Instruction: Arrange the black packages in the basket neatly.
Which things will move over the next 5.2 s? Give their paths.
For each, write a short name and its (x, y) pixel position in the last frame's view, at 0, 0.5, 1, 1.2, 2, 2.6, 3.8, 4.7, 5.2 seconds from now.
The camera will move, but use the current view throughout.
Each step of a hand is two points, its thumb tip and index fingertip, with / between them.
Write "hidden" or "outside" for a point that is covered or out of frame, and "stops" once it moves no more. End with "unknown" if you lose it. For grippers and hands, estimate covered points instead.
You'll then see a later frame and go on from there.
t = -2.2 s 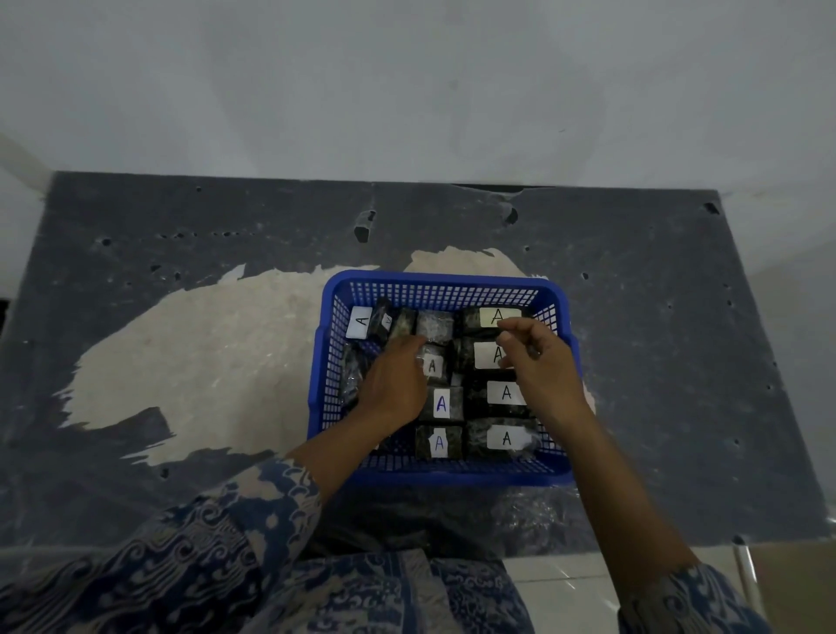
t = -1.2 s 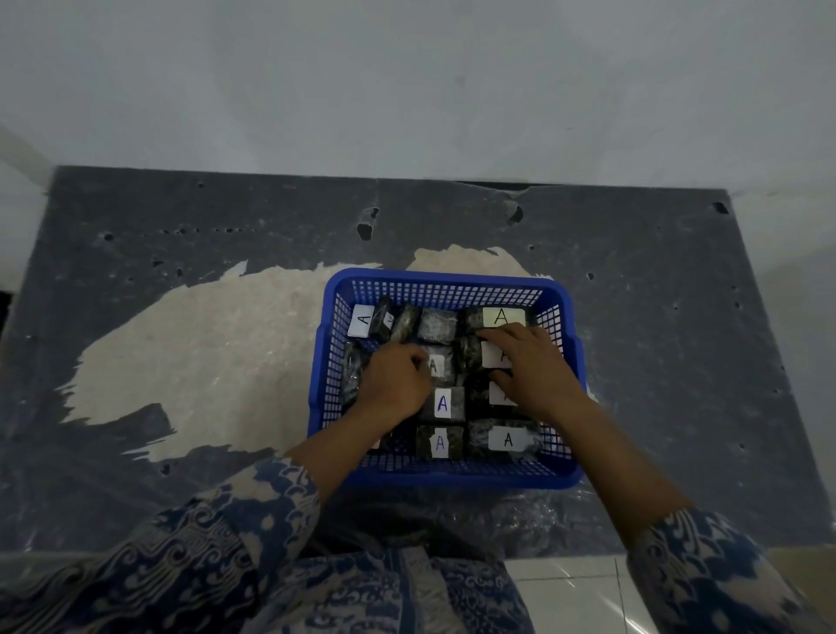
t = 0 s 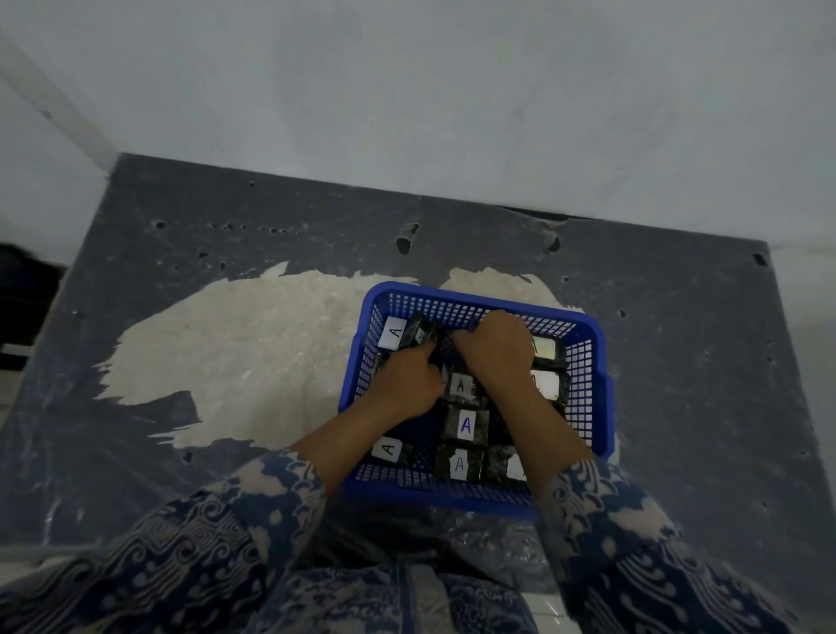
small square grey-wrapped package labelled A: (453, 348) (485, 349) (473, 331) (468, 343) (471, 344) (463, 341) stops
slim olive-black package labelled A: (432, 339) (432, 339) (432, 339) (432, 339) (432, 339) (432, 339) hidden (397, 372) (355, 375)
left hand: (432, 363)/(443, 352) (468, 324)/(470, 333) (446, 314)/(450, 307) (428, 350)/(438, 336) (449, 371)/(451, 351) (425, 369)/(431, 361) (398, 376)/(399, 358) (392, 355)/(402, 354) (350, 363)/(359, 360)
right hand: (460, 329)/(476, 342) (507, 344)/(493, 338) (472, 358)/(483, 327) (469, 361)/(479, 339) (488, 342)/(484, 336) (471, 361)/(458, 340) (431, 351)/(441, 333) (461, 355)/(451, 338) (422, 374)/(387, 339)

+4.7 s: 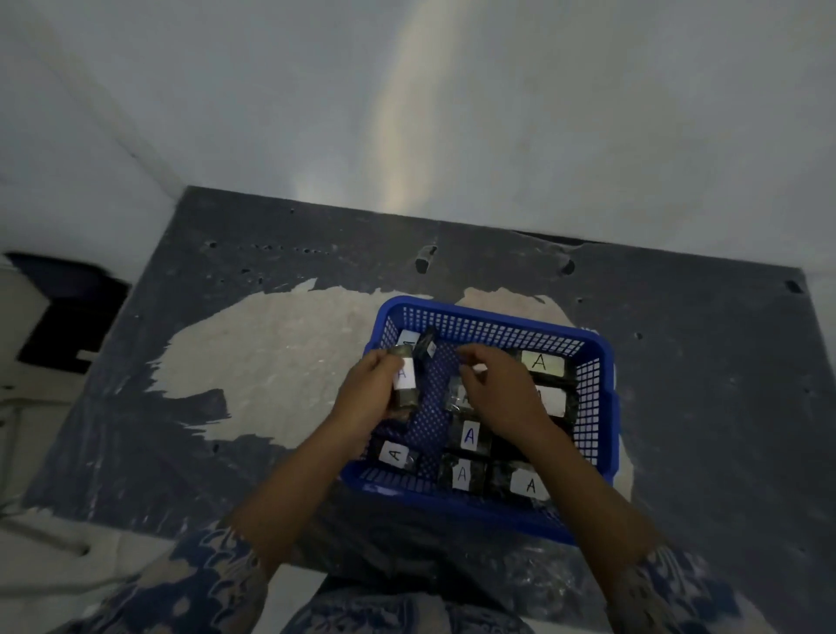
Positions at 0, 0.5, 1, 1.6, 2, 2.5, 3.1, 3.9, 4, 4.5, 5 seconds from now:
slim olive-black package labelled A: (405, 379) (366, 380) (379, 365) (389, 355) (398, 360) (426, 349) (427, 341) (420, 341) stops
black package with large white A label: (408, 339) (408, 339) (408, 339) (408, 339) (412, 345) (416, 352) (422, 360) (430, 372) (429, 370) (426, 342) (388, 332)
small black package with small A label: (427, 345) (427, 359) (428, 374) (424, 420) stops
left hand: (398, 360)/(408, 360) (360, 366)/(369, 364) (373, 354)/(381, 348) (387, 346)/(394, 341) (394, 345)/(401, 345) (412, 336)/(423, 346) (422, 378)/(405, 346) (417, 378)/(427, 342) (408, 371)/(425, 343) (414, 336)/(410, 334) (382, 322)/(388, 320)
right hand: (465, 364)/(457, 349) (432, 384)/(400, 350) (421, 382)/(412, 353) (430, 392)/(437, 395) (432, 411)/(446, 405) (433, 366)/(443, 347) (437, 352)/(442, 336) (435, 354)/(428, 335) (433, 381)/(421, 350) (428, 361)/(431, 335) (384, 425)/(395, 367)

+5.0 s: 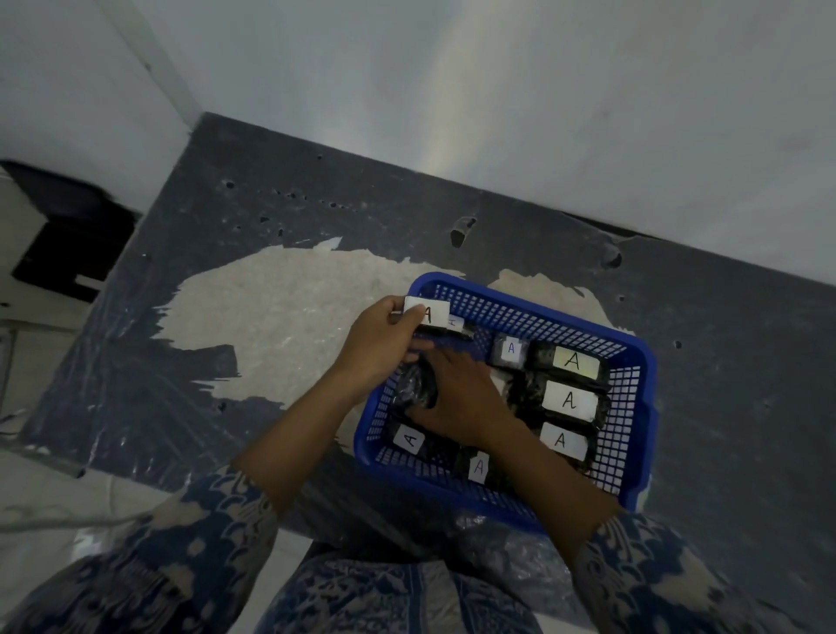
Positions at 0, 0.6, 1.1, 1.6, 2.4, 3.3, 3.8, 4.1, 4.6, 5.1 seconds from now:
black package with large white A label: (426, 315) (425, 315) (424, 315) (421, 306) (426, 310) (424, 312) (377, 315) (373, 326) (388, 336) (400, 345)
black package in crinkled shiny wrap: (415, 387) hidden hidden (414, 434) (414, 434) (414, 434) (414, 434) (414, 434) (411, 427) (399, 439)
small black package with sideways A label: (410, 439) (410, 439) (410, 439) (410, 439) (404, 435) (460, 383) (446, 358) (428, 365) stops
slim black package with blue A label: hidden (405, 384) (408, 375) (441, 347) stops
left hand: (418, 302)/(424, 300) (415, 303)/(421, 304) (412, 303)/(420, 308) (407, 295)/(414, 301) (416, 300)/(416, 298) (416, 302)/(418, 299) (365, 301)/(378, 305) (359, 312)/(373, 314) (376, 323)/(390, 325) (390, 333)/(400, 338)
right hand: (405, 409)/(420, 348) (404, 397)/(430, 391) (400, 371)/(411, 380) (443, 357)/(449, 344) (392, 434)/(414, 407) (480, 372)/(491, 344) (459, 357)/(464, 352) (440, 363)/(456, 366) (410, 430)/(431, 413) (402, 455)/(416, 432)

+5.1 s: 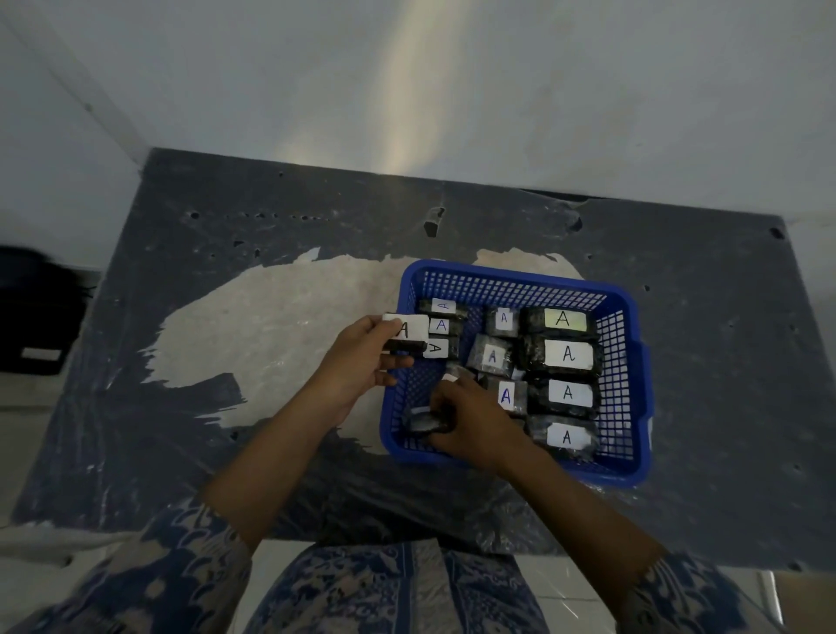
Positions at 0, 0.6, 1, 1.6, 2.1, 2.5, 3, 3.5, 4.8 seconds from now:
black package with large white A label: (406, 331) (397, 336) (414, 355) (444, 375) (444, 380) (446, 382) (447, 320) (441, 321) (449, 369)
small black package with small A label: (453, 376) (453, 385) (455, 379) (460, 401) (454, 412) (459, 412) (457, 412) hidden (462, 415)
black package in crinkled shiny wrap: (425, 420) (423, 414) (423, 414) (423, 414) (423, 414) (423, 414) (423, 414) (423, 414) (424, 401)
left hand: (395, 321)/(405, 325) (385, 327)/(396, 330) (399, 347)/(416, 349) (426, 367)/(427, 366) (428, 369)/(429, 362) (432, 372)/(435, 362) (433, 303)/(433, 306) (425, 307)/(424, 305) (472, 443)/(437, 398)
right hand: (427, 438)/(436, 412) (449, 396)/(457, 354) (454, 404)/(452, 347) (465, 415)/(457, 361) (461, 415)/(457, 379) (456, 416)/(452, 375) (452, 387)/(454, 372) (421, 433)/(428, 372) (450, 378)/(449, 347)

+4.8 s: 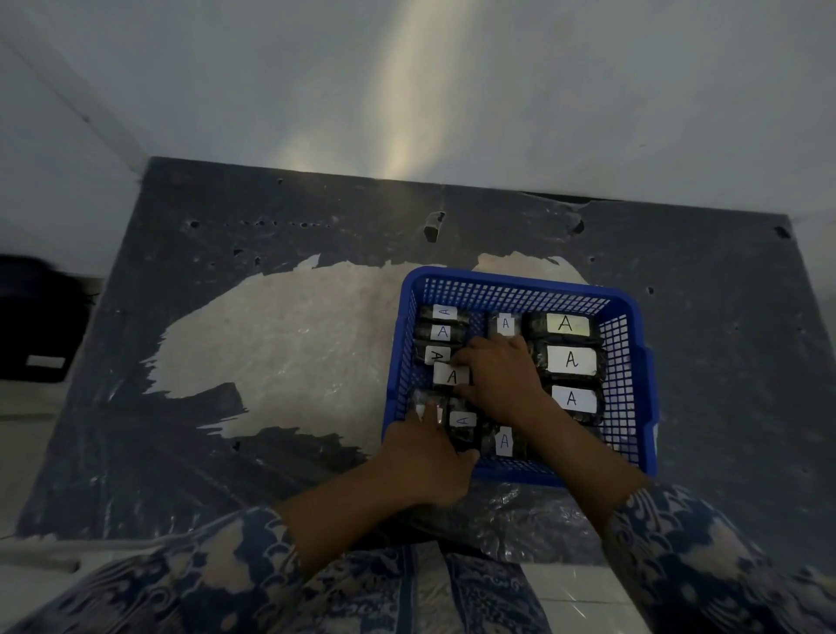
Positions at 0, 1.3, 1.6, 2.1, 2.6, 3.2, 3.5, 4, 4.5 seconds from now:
slim olive-black package labelled A: (444, 314) (446, 312) (442, 312) (441, 313) (444, 313) (464, 313) stops
left hand: (475, 452)/(439, 406) (463, 392)/(449, 334) (472, 385)/(453, 334) (474, 379)/(451, 332) (473, 377)/(452, 332) (472, 378)/(447, 330) (474, 375)/(446, 333) (462, 381)/(451, 330) (502, 407)/(516, 367)
right hand: (452, 386)/(451, 354) (476, 320)/(468, 307) (458, 312)/(459, 311) (451, 304)/(458, 305) (457, 302)/(462, 300) (479, 297)/(466, 287) (532, 313)/(518, 306) (543, 329)/(528, 322) (574, 405)/(569, 384)

